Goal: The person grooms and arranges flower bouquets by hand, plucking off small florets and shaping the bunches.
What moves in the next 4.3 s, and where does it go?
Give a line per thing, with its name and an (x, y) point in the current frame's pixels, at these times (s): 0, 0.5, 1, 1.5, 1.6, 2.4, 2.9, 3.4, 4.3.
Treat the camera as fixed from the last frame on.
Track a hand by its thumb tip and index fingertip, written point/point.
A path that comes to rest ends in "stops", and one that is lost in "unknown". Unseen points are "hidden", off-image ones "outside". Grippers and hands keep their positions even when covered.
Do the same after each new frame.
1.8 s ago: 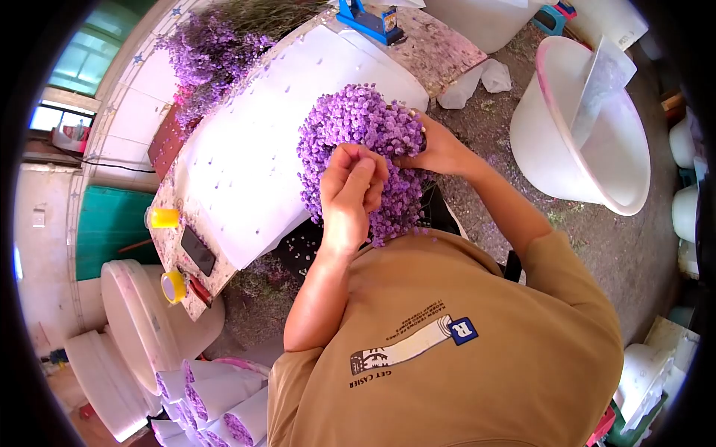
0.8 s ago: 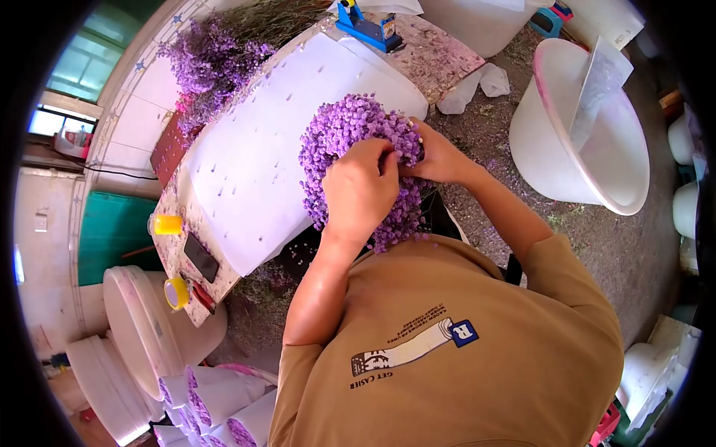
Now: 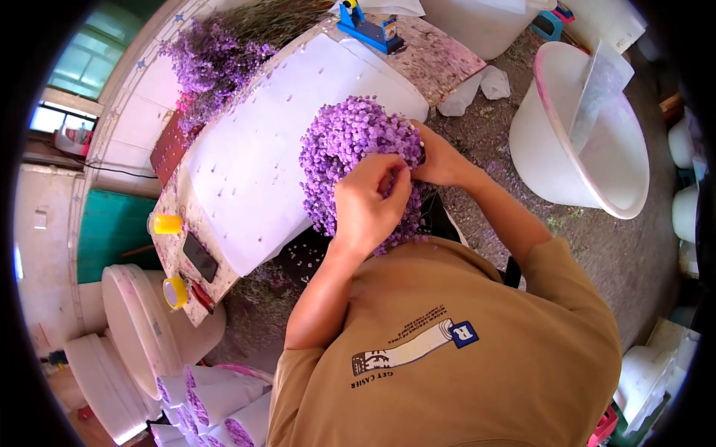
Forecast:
purple baby's breath bouquet: (362, 165) (364, 172) (366, 170) (365, 170) (365, 170) (365, 171) (362, 181) (348, 175) (367, 170)
left hand: (400, 173)/(400, 171) (353, 164)/(353, 162) (325, 153)/(328, 152) (346, 144)/(341, 135) (346, 146)/(342, 139) (341, 148)/(349, 150) (401, 137)/(392, 131) (408, 170)/(412, 164) (330, 171)/(328, 166)

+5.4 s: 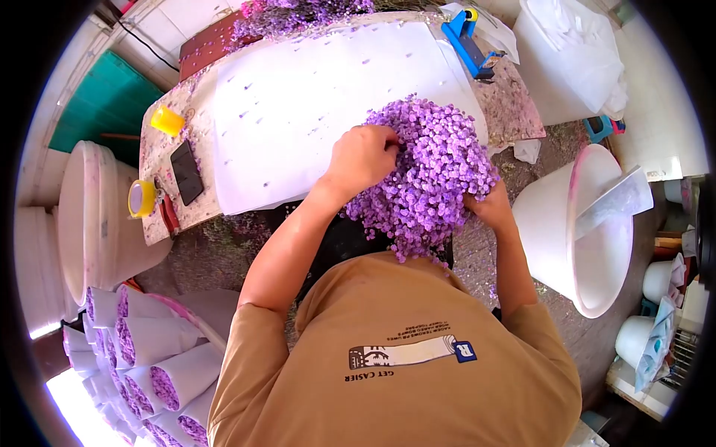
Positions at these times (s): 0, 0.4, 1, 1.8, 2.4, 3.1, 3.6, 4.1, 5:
left hand: (395, 148)/(397, 146) (393, 143)/(394, 145) (406, 143)/(405, 143) (425, 121)/(417, 112) (409, 115)/(413, 124) (421, 116)/(422, 108) (398, 105)/(402, 112) (402, 129)/(407, 122) (356, 119)/(361, 132)

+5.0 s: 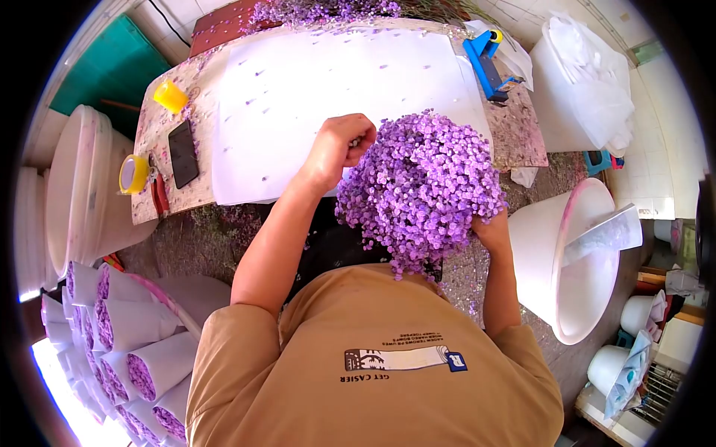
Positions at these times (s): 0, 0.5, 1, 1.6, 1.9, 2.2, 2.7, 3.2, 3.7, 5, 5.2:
purple baby's breath bouquet: (422, 187) (426, 187) (426, 188) (428, 188) (428, 188) (428, 189) (430, 188) (430, 186) (484, 182) (437, 131) (439, 133)
left hand: (372, 127)/(374, 141) (393, 153)/(390, 148) (396, 152)/(393, 146) (382, 179)/(381, 171) (384, 184)/(384, 170) (373, 175)/(371, 170) (380, 179)/(380, 169) (327, 213)/(326, 208) (426, 231)/(430, 206) (328, 164)/(338, 151) (345, 176)/(359, 153)
right hand: (467, 215)/(471, 186) (465, 215)/(472, 186) (463, 216)/(473, 182) (464, 217)/(474, 182) (464, 217)/(473, 182) (464, 215)/(473, 182) (466, 214)/(472, 187) (481, 209)/(485, 188) (537, 209)/(548, 189) (499, 183)/(515, 136) (515, 174)/(514, 150)

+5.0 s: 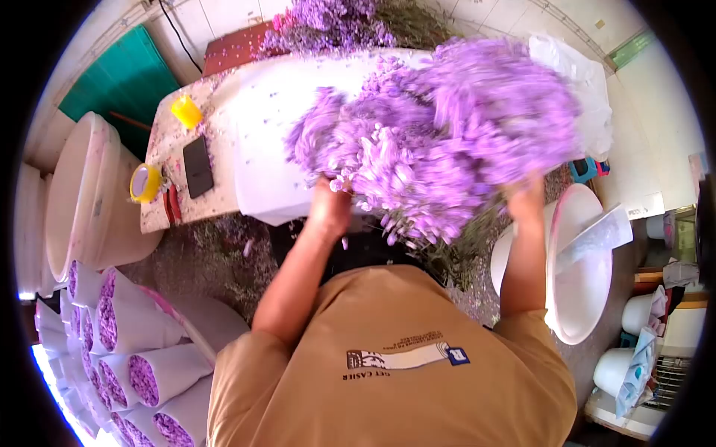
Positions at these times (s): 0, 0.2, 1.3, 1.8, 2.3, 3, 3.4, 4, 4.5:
purple baby's breath bouquet: (434, 143) (436, 145) (386, 156) (389, 154) (390, 155) (397, 158) (398, 148) (381, 156) (382, 153)
left hand: (342, 173)/(349, 163) (359, 182)/(368, 164) (349, 206)/(347, 191) (363, 194)/(366, 183) (388, 156)/(387, 146) (381, 130)/(390, 126) (392, 136)/(395, 128) (386, 141)/(384, 136) (371, 138)/(371, 136)
right hand: (489, 175)/(499, 138) (502, 168)/(498, 149) (436, 184)/(434, 166) (412, 182)/(411, 167) (426, 139)/(429, 136) (407, 151)/(411, 145) (407, 156)/(408, 150) (406, 107)/(414, 95) (424, 105)/(426, 101)

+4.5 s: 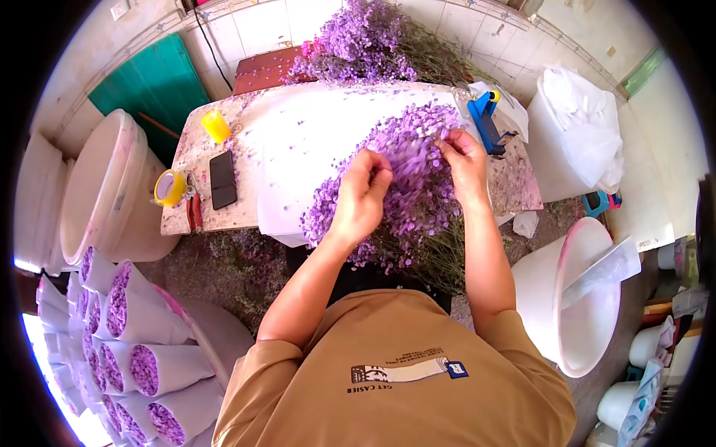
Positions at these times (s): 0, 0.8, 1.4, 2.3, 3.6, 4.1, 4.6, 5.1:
left hand: (387, 169)/(387, 168) (418, 126)/(417, 125) (424, 135)/(422, 133) (425, 120)/(427, 123) (424, 160)/(421, 151) (408, 136)/(416, 137) (424, 145)/(420, 138) (428, 153)/(419, 139)
right hand: (438, 141)/(440, 137) (444, 144)/(446, 137) (444, 144)/(447, 139) (442, 146)/(445, 139) (438, 147)/(440, 142) (434, 150)/(437, 146) (429, 153)/(433, 147) (424, 155)/(428, 148)

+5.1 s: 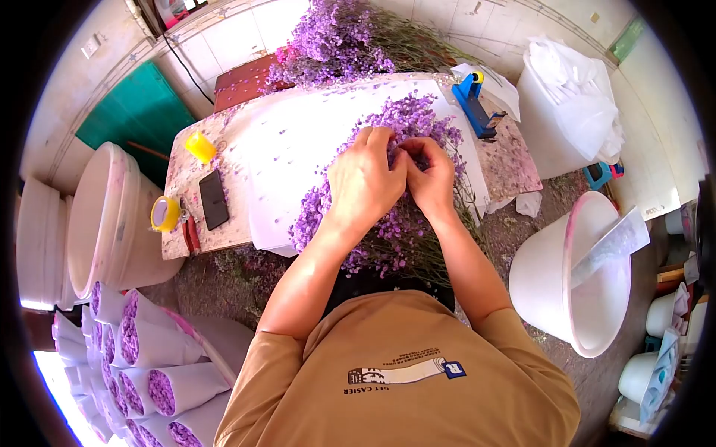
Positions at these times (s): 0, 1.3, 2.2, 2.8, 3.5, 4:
left hand: (402, 153)/(392, 139) (363, 139)/(363, 133) (375, 128)/(378, 128) (392, 120)/(387, 118) (376, 159)/(376, 147) (362, 140)/(366, 140)
right hand: (402, 153)/(406, 145) (414, 146)/(418, 145) (410, 151)/(413, 151) (404, 159)/(405, 153) (425, 143)/(428, 136) (423, 144)/(426, 136)

